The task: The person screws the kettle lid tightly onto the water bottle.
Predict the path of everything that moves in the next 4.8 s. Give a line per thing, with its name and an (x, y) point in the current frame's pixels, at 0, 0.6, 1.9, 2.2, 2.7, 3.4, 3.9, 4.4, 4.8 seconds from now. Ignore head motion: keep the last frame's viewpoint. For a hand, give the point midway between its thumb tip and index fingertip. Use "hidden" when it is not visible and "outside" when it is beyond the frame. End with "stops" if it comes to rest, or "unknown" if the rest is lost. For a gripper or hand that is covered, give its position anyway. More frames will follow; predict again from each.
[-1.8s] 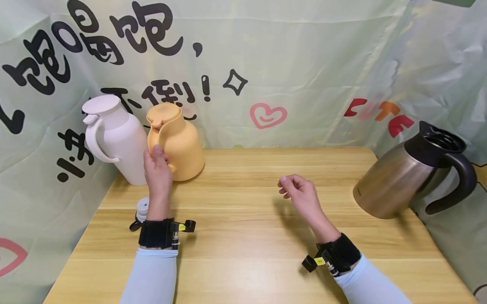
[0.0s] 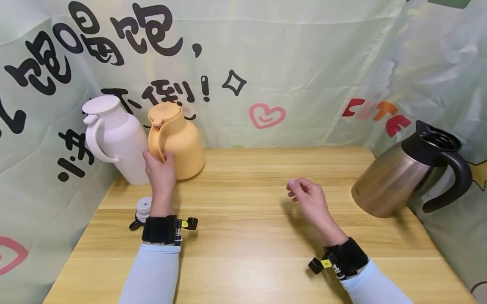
steel kettle with black handle: (399, 172) (399, 172) (399, 172) (399, 173) (398, 172) (386, 172) (359, 165) (331, 160) (308, 158)
left hand: (163, 150) (167, 154) (228, 196) (236, 209) (245, 220) unknown
right hand: (294, 184) (323, 173) (459, 158) (462, 159) (461, 160) (446, 157) (408, 149) (370, 145) (342, 141)

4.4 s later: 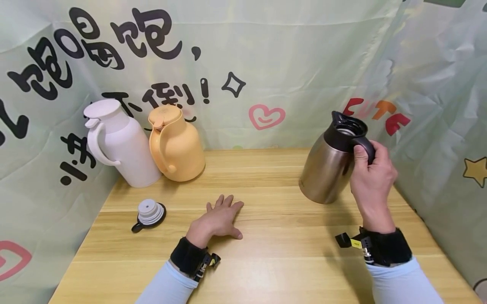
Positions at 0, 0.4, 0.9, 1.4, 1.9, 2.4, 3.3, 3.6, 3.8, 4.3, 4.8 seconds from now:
steel kettle with black handle: (331, 160) (308, 158) (282, 156) (269, 157) (261, 158) stops
right hand: (369, 144) (341, 141) (310, 138) (290, 140) (273, 147) (264, 145) (259, 143) (264, 152) (279, 158) (302, 172) (311, 179)

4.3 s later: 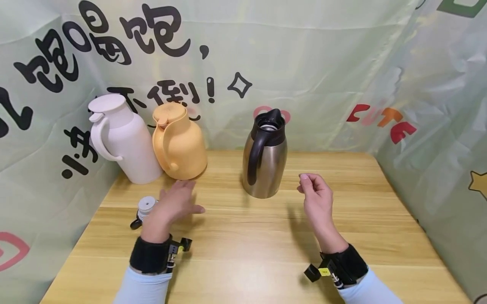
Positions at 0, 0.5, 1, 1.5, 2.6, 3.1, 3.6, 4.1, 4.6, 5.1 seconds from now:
black and white kettle lid: (147, 209) (147, 209) (164, 207) (171, 208) (232, 222) (253, 225) (259, 225) (258, 224) (259, 224) (267, 217)
left hand: (203, 195) (170, 192) (168, 201) (173, 202) (235, 219) (254, 224) (261, 221) (260, 220) (260, 220) (270, 213)
right hand: (306, 176) (314, 183) (314, 183) (313, 183) (312, 185) (311, 185) (311, 186) stops

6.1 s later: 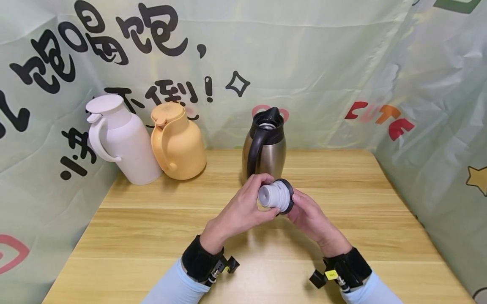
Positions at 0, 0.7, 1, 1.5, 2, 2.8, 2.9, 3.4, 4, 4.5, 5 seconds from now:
steel kettle with black handle: (264, 155) (264, 155) (264, 155) (265, 156) (262, 166) stops
black and white kettle lid: (277, 196) (289, 185) (296, 176) (304, 141) (285, 119) (266, 122) (265, 122) (263, 126) stops
left hand: (279, 197) (262, 177) (255, 164) (265, 165) (257, 176) (254, 179) stops
right hand: (287, 193) (300, 182) (307, 173) (316, 136) (294, 110) (262, 118) (260, 119) (259, 125) (259, 128) stops

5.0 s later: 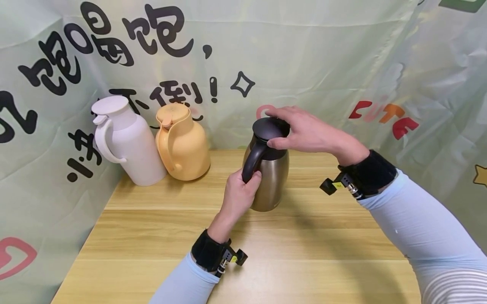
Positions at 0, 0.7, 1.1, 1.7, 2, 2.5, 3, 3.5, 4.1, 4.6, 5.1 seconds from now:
right hand: (270, 128) (269, 128) (270, 125) (268, 131) (270, 125) (267, 128) (265, 126) (263, 130) (264, 128) (280, 123) (274, 128)

